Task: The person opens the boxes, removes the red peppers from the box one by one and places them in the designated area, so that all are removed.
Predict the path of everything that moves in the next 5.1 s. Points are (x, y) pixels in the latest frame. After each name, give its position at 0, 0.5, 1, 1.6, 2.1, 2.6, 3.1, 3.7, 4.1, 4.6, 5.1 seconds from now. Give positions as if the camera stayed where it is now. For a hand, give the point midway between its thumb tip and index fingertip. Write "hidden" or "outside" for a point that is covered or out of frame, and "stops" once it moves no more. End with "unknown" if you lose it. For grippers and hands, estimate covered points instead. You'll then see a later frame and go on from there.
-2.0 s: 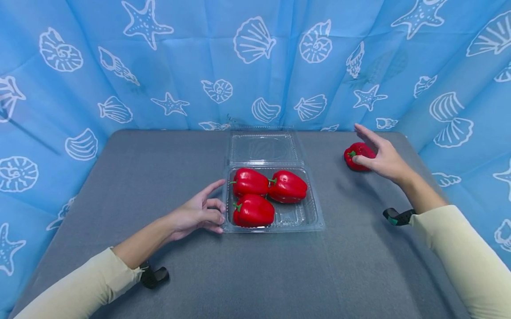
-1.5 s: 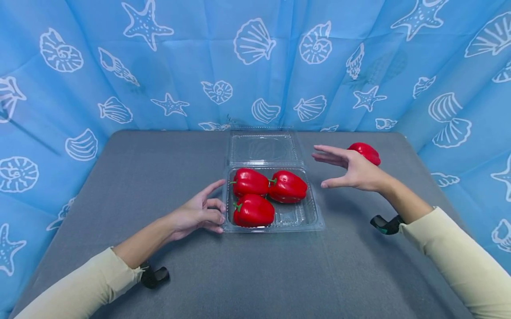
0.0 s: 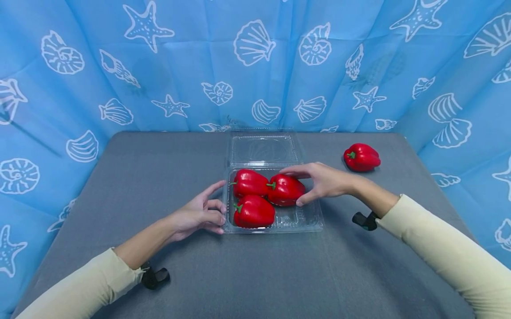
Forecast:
red bell pepper: (286, 190) (285, 191) (285, 192) (285, 191) (290, 188) (298, 182) (308, 169) (324, 154) (331, 155) (332, 161) (332, 161)
right hand: (294, 188) (290, 188) (290, 189) (288, 187) (295, 186) (303, 179) (315, 168) (331, 152) (337, 153) (337, 158) (336, 159)

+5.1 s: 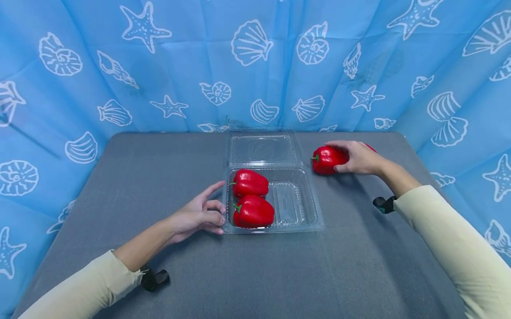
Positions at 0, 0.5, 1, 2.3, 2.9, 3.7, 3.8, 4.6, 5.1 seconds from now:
right hand: (335, 158) (338, 156) (340, 153) (283, 185) (269, 205) (264, 209) stops

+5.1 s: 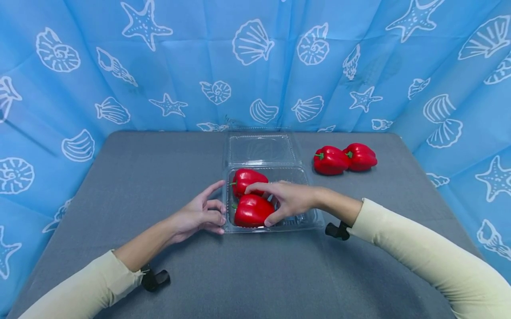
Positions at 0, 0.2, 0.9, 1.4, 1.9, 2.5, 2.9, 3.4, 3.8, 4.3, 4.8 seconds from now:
red bell pepper: (254, 211) (255, 211) (259, 210) (266, 208) (283, 207) (310, 194) (335, 182) (356, 183) (365, 183) (370, 182) (373, 182)
right hand: (260, 208) (261, 207) (265, 205) (273, 202) (291, 202) (320, 191) (345, 180) (366, 179) (375, 179) (378, 177) (385, 176)

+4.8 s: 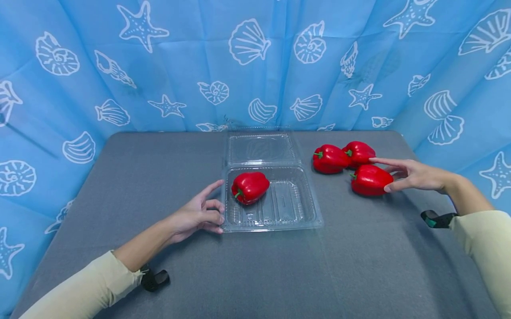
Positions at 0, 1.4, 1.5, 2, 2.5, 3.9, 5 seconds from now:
right hand: (384, 174) (387, 151) (383, 149) (341, 149) (305, 163) (262, 181) (257, 190)

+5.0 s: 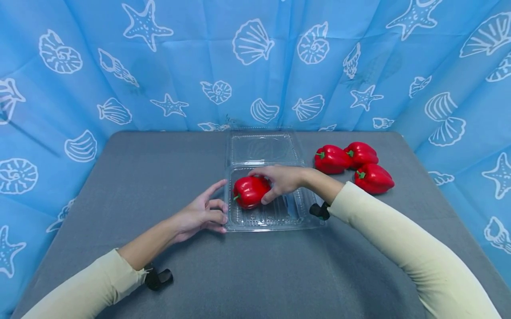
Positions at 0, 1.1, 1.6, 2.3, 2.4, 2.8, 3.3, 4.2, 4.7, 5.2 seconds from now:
red bell pepper: (252, 191) (258, 192) (272, 188) (294, 188) (296, 187) (308, 183) (322, 179) (339, 179) (338, 182) (338, 183)
right hand: (260, 190) (265, 190) (279, 187) (302, 186) (304, 186) (317, 182) (331, 178) (350, 177) (349, 182) (348, 183)

